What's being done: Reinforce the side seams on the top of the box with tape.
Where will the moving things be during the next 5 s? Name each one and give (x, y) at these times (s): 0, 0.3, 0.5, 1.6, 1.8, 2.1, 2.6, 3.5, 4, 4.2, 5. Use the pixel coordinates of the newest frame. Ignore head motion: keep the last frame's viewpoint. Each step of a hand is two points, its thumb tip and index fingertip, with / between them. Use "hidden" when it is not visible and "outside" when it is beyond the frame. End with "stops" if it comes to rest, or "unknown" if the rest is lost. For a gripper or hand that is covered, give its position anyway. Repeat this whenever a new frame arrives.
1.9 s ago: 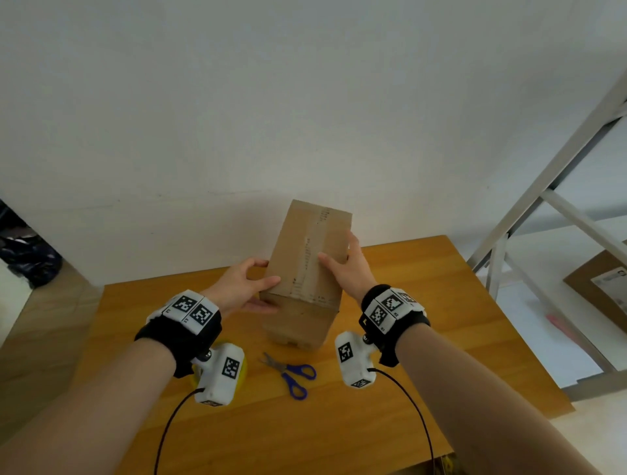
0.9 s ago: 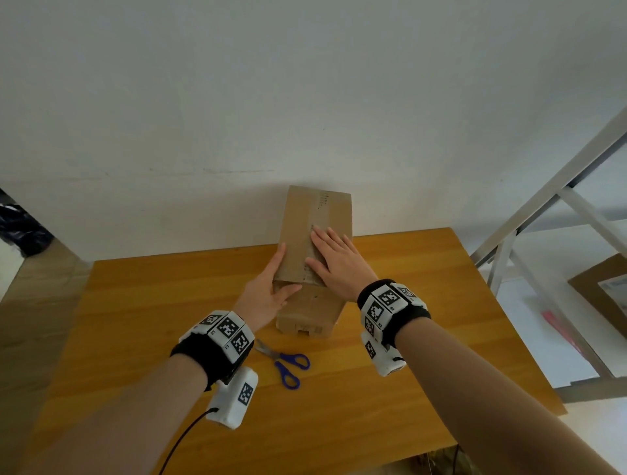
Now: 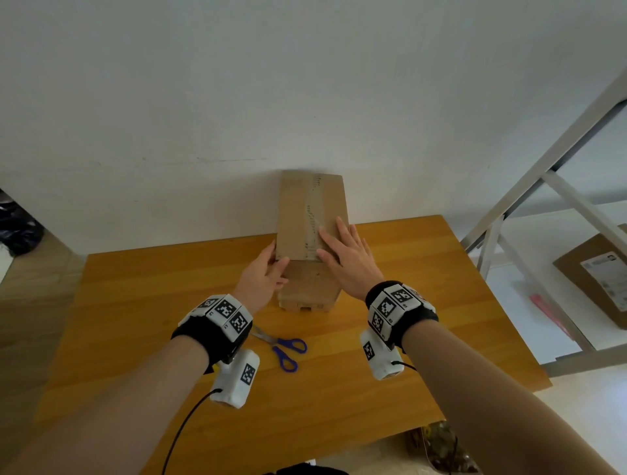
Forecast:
yellowish packing tape roll: (214, 342) (214, 342) (214, 342) (212, 327) (214, 324) (219, 312) (220, 316) (224, 298) (237, 266) (239, 265) (242, 267)
left hand: (290, 258)/(281, 236) (261, 267)/(264, 252) (225, 298)/(235, 293) (213, 337)/(217, 325) (216, 320)/(221, 312) (218, 314)/(222, 302) (231, 288)/(226, 299) (248, 267)/(227, 287) (273, 251)/(232, 253) (277, 253)/(235, 252) (279, 257)/(240, 257)
right hand: (318, 250)/(321, 226) (299, 249)/(295, 236) (268, 277)/(264, 274) (228, 332)/(237, 309) (223, 320)/(226, 296) (235, 302)/(233, 293) (250, 275)/(248, 280) (339, 246)/(337, 254) (365, 256)/(368, 261) (366, 258)/(368, 263) (364, 262)/(366, 266)

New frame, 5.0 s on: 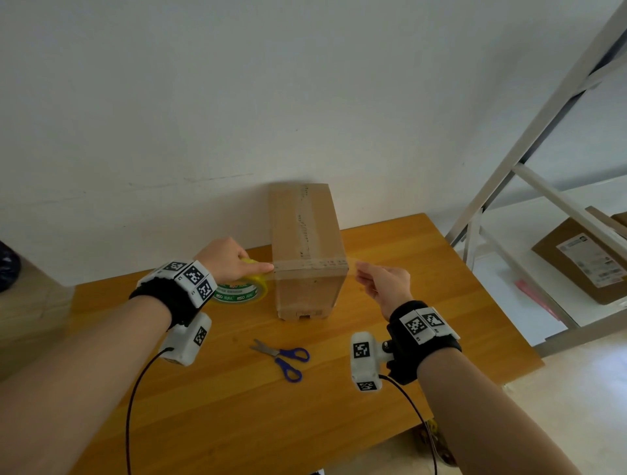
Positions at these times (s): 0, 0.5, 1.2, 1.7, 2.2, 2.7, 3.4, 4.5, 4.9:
yellowish packing tape roll: (240, 282) (241, 282) (239, 287) (224, 284) (225, 292) stops
blue-handled scissors: (283, 358) (283, 358) (283, 358) (283, 358) (283, 358) (278, 357) (271, 353) (264, 309) (269, 306)
left hand: (275, 269)/(237, 272) (278, 265)/(239, 268) (253, 266)/(253, 268) (255, 275)/(252, 267) (253, 275)/(254, 268) (247, 277)/(250, 271) (248, 277)/(252, 273) (253, 274)/(251, 270) (254, 275)/(252, 270)
right hand: (357, 265)/(360, 269) (355, 260)/(365, 262) (281, 285)/(274, 257) (286, 284)/(275, 254) (282, 327)/(286, 326) (290, 360)/(296, 350) (276, 368)/(285, 365) (260, 314)/(259, 330) (266, 314)/(270, 328)

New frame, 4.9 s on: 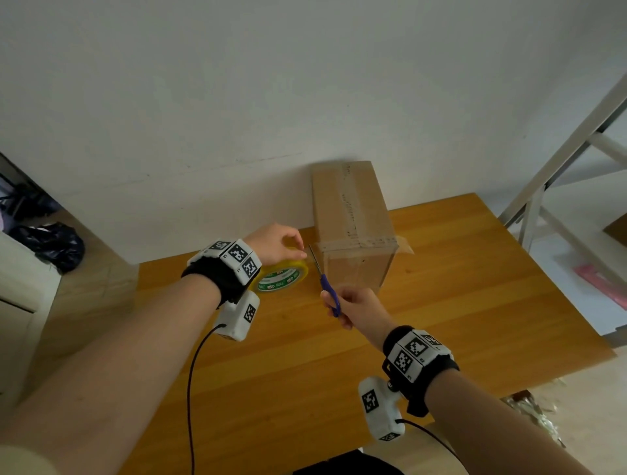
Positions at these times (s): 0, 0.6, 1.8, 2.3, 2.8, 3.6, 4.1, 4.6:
yellowish packing tape roll: (279, 273) (266, 282) (280, 319) stops
blue-handled scissors: (325, 284) (335, 286) (339, 286) (329, 287) (343, 322) (343, 333) stops
left hand: (308, 254)/(304, 249) (278, 277)/(270, 277) (292, 253)/(334, 223) (286, 248)/(329, 222) (295, 251)/(335, 220) (303, 262)/(315, 259) (301, 262)/(307, 246) (328, 298)/(320, 251)
right hand: (321, 292)/(325, 305) (330, 295)/(333, 307) (336, 298)/(347, 309) (322, 295)/(330, 308) (350, 338)/(363, 341) (356, 342)/(356, 338) (385, 302)/(382, 296) (408, 289)/(414, 243)

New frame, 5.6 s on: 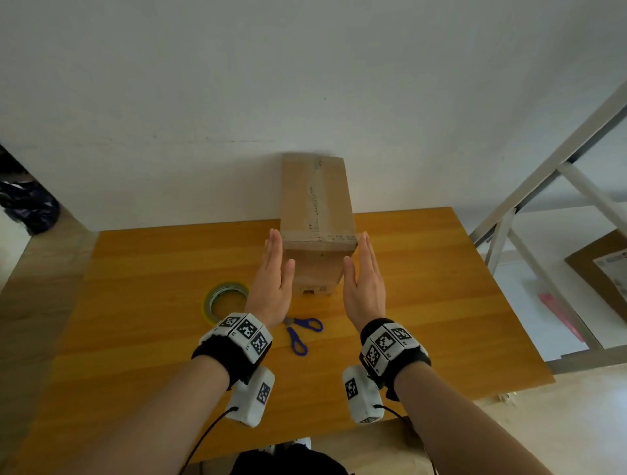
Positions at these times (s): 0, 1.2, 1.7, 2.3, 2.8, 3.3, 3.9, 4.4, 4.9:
left hand: (294, 258)/(277, 228) (288, 245)/(290, 218) (271, 246)/(274, 221) (285, 242)/(283, 230) (292, 249)/(286, 235) (286, 244)/(287, 230) (286, 242)/(287, 236) (295, 243)/(295, 238) (297, 246)/(297, 237)
right hand: (347, 256)/(363, 232) (352, 246)/(353, 227) (370, 251)/(371, 228) (359, 245)/(358, 236) (355, 247)/(357, 239) (311, 244)/(315, 241) (308, 243)/(317, 238) (358, 239)/(362, 235) (364, 239)/(365, 229)

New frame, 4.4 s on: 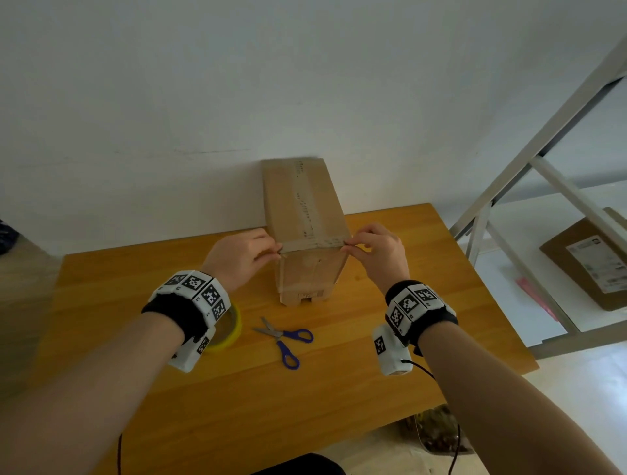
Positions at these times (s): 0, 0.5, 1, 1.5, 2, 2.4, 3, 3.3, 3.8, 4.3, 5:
brown cardboard box: (305, 229) (305, 229) (305, 229) (305, 229) (305, 229) (305, 229) (305, 229) (304, 227) (303, 228) (282, 249) (255, 257)
left hand: (279, 257)/(279, 252) (281, 261)/(281, 251) (286, 266)/(283, 241) (282, 264)/(274, 266) (280, 259)/(277, 254) (283, 271)/(273, 262) (292, 269)/(275, 241) (293, 250)/(269, 229) (308, 287)/(283, 265) (311, 283)/(247, 239) (268, 270)/(185, 264)
right hand: (344, 248)/(347, 243) (349, 248)/(350, 236) (356, 262)/(342, 246) (347, 269)/(340, 254) (350, 270)/(337, 255) (356, 273)/(342, 247) (348, 250)/(348, 236) (344, 244)/(344, 237) (327, 277)/(334, 259) (330, 272)/(318, 248) (278, 275)/(263, 251)

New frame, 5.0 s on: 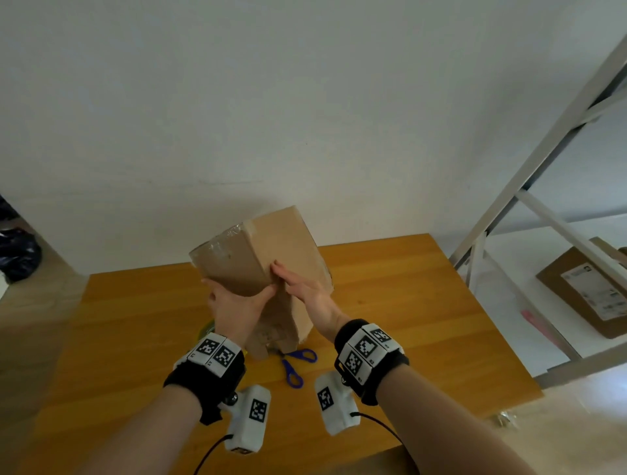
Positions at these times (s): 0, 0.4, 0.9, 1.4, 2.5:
brown cardboard box: (265, 276) (245, 279) (255, 290) (260, 272) (306, 248)
left hand: (276, 284)/(202, 278) (219, 272)/(199, 270) (201, 264)/(199, 280) (203, 241)/(207, 268) (253, 251)/(253, 263)
right hand: (285, 287)/(272, 267) (320, 266)/(325, 251) (314, 266)/(311, 282) (331, 248)/(310, 261) (362, 241)/(349, 241)

